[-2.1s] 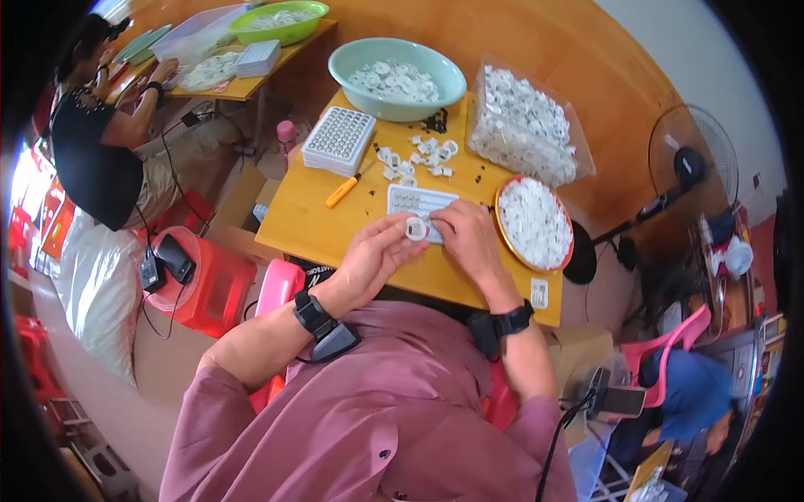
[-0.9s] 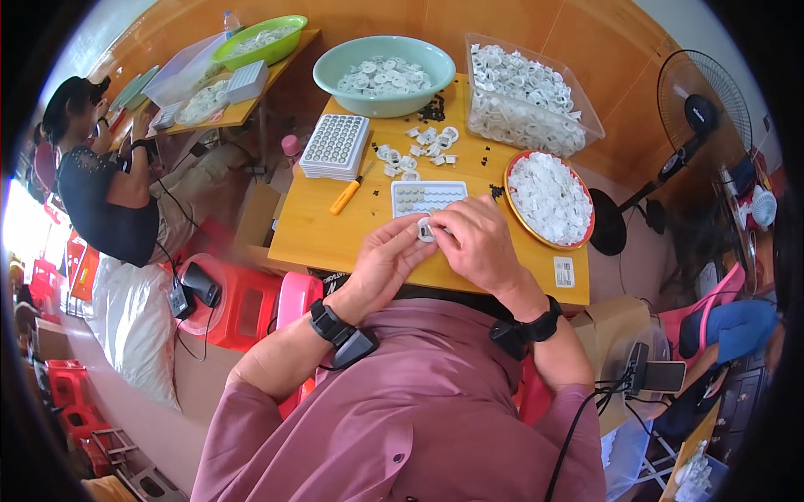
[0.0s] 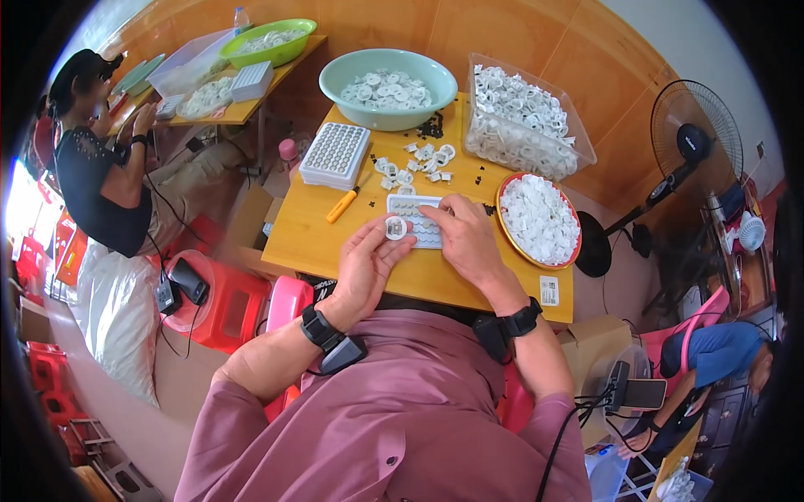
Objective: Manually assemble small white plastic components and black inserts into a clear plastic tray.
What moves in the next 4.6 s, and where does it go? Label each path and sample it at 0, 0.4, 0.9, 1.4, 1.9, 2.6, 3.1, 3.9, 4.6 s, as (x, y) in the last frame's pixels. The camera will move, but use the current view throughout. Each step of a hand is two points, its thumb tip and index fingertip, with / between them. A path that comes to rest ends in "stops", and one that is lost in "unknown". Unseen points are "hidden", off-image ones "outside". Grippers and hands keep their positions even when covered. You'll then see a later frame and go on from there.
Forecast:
round white plastic housing: (396, 227) (400, 230) (408, 234) (411, 237) (413, 237) (415, 242) (416, 244) (412, 244) (409, 233)
left hand: (381, 224)/(395, 218) (385, 225)/(399, 220) (391, 228)/(407, 224) (397, 230)/(413, 225) (402, 233)/(416, 226) (406, 237)/(420, 233) (410, 240)/(420, 235) (405, 237)/(414, 234) (395, 227)/(411, 222)
right hand: (442, 222)/(430, 211) (438, 226)/(432, 224) (435, 231)/(434, 225) (428, 234)/(430, 230) (424, 239)/(425, 237) (426, 241)/(428, 236) (420, 239)/(425, 234) (525, 220)/(520, 222) (428, 240)/(432, 230)

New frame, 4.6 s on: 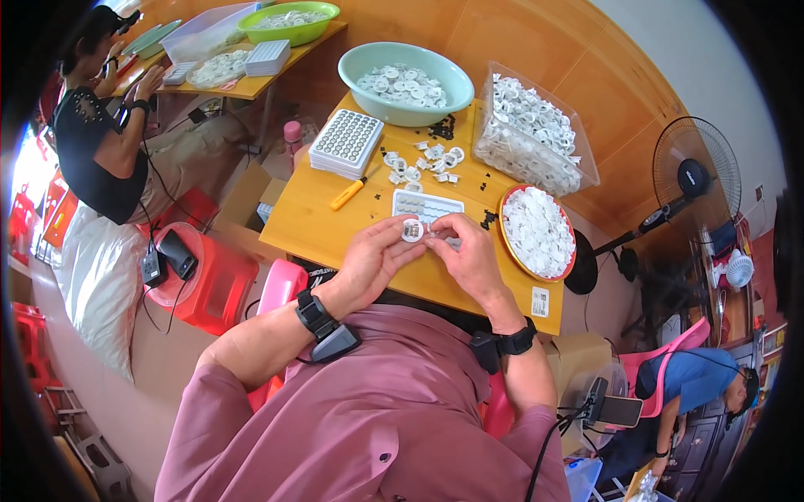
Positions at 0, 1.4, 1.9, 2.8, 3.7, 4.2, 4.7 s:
round white plastic housing: (412, 230) (423, 239) (420, 240) (419, 247) (429, 244) (425, 235) (418, 229)
small white plastic cover: (427, 228) (432, 233) (421, 238) (419, 247) hidden hidden hidden
left hand: (399, 222)/(415, 219) (410, 232)/(425, 228) (410, 233)/(425, 229) (416, 242)/(419, 239) (417, 236)/(429, 232) (414, 236)/(420, 223) (415, 232)/(416, 219)

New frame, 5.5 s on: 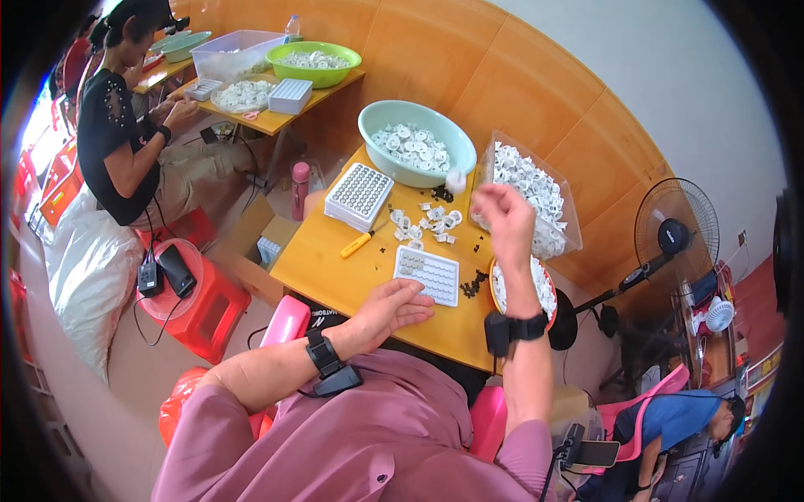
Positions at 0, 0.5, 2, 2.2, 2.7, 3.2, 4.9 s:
round white plastic housing: hidden hidden (442, 340) (442, 340) (441, 341) (441, 340) (420, 288)
left hand: (414, 285)/(421, 290) (415, 290)/(423, 295) (434, 329)/(444, 329) unknown
right hand: (481, 199)/(478, 193) (457, 237)/(454, 241) (414, 300)/(407, 275) (423, 305)/(416, 287) (410, 300)/(400, 280) (450, 277)/(446, 271) (430, 289)/(430, 288)

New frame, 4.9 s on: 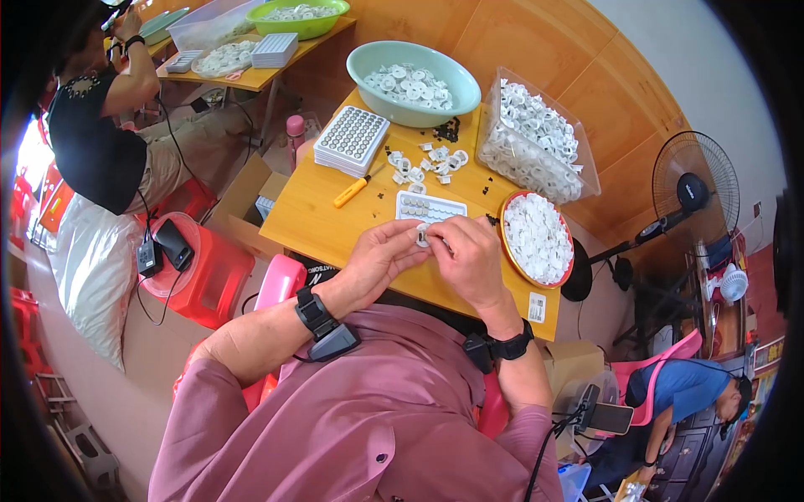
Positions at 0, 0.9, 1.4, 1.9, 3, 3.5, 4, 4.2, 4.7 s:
round white plastic housing: (423, 235) (411, 223) (409, 222) (418, 230) (415, 236) (411, 235) (409, 236) (407, 232) (416, 234)
left hand: (412, 230)/(423, 225) (399, 219)/(411, 216) (396, 216)/(408, 215) (403, 223)/(417, 221) (405, 230)/(416, 227) (401, 228)/(412, 226) (398, 229)/(408, 226) (395, 228)/(405, 224) (406, 231)/(416, 226)

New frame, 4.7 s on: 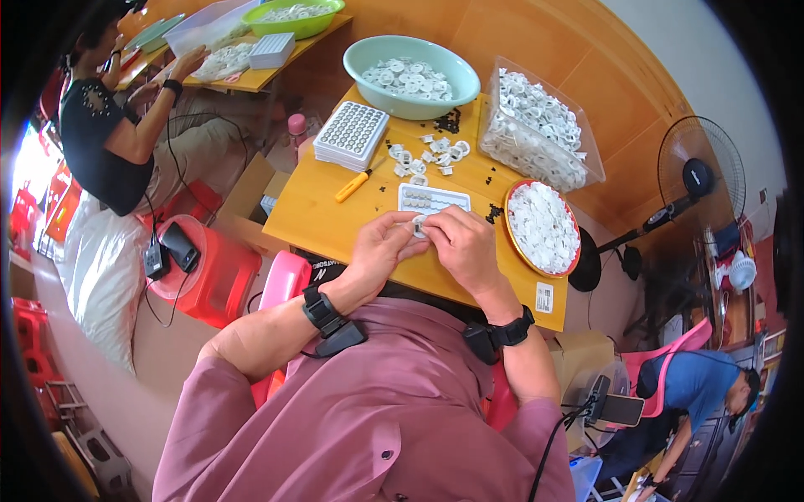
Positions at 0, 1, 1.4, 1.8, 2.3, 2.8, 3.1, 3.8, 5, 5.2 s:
round white plastic housing: (420, 226) (422, 226) (422, 225) (424, 230) (424, 228) (423, 228) (423, 232) (421, 243) (428, 229) (428, 228)
small white plastic cover: hidden hidden hidden hidden hidden hidden hidden hidden (477, 196) (446, 212)
left hand: (409, 223)/(419, 218) (411, 221)/(423, 218) (412, 223)/(421, 218) (416, 223)/(425, 220) (414, 225)/(424, 222) (415, 224)/(424, 223) (417, 226)/(426, 223) (425, 242)/(426, 236) (413, 223)/(429, 219) (412, 221)/(429, 218)
right hand: (430, 227)/(432, 227) (433, 228)/(434, 227) (432, 228)/(435, 226) (432, 228)/(435, 228) (431, 228)/(431, 225) (432, 223)/(434, 222) (437, 221)/(436, 219) (544, 210)/(543, 207) (488, 202)/(486, 195) (455, 217)/(453, 210)

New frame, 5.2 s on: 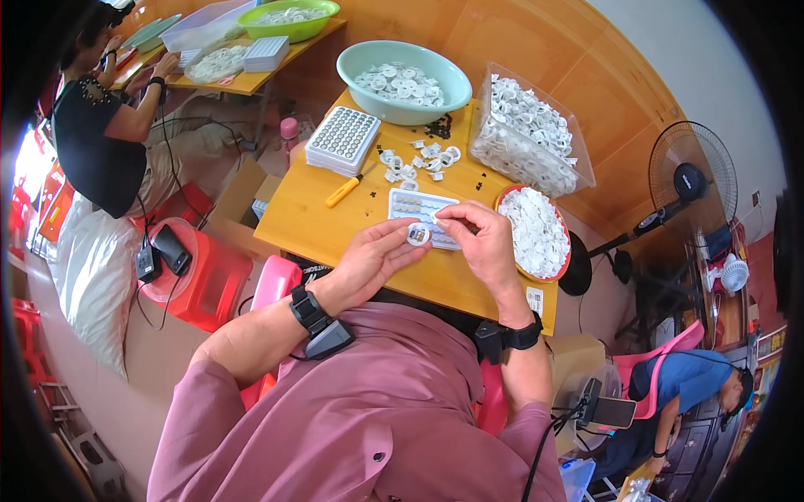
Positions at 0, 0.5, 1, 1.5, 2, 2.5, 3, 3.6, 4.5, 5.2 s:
small white plastic cover: (436, 218) (422, 226) (417, 233) (417, 235) (415, 234) (413, 238) (418, 234) hidden hidden hidden
left hand: (403, 227)/(419, 223) (403, 227)/(418, 223) (403, 229)/(418, 223) (403, 230)/(417, 224) (411, 233)/(417, 225) (409, 233)/(411, 231) (404, 227)/(418, 222) (407, 229)/(419, 219) (400, 224)/(405, 212) (408, 227)/(413, 218)
right hand: (445, 223)/(443, 216) (434, 228)/(433, 220) (425, 234)/(424, 227) (427, 235)/(425, 229) (425, 235)/(424, 229) (418, 241)/(416, 234) (426, 236)/(426, 226) (424, 240)/(425, 230) (414, 239)/(419, 227) (423, 240)/(424, 224)

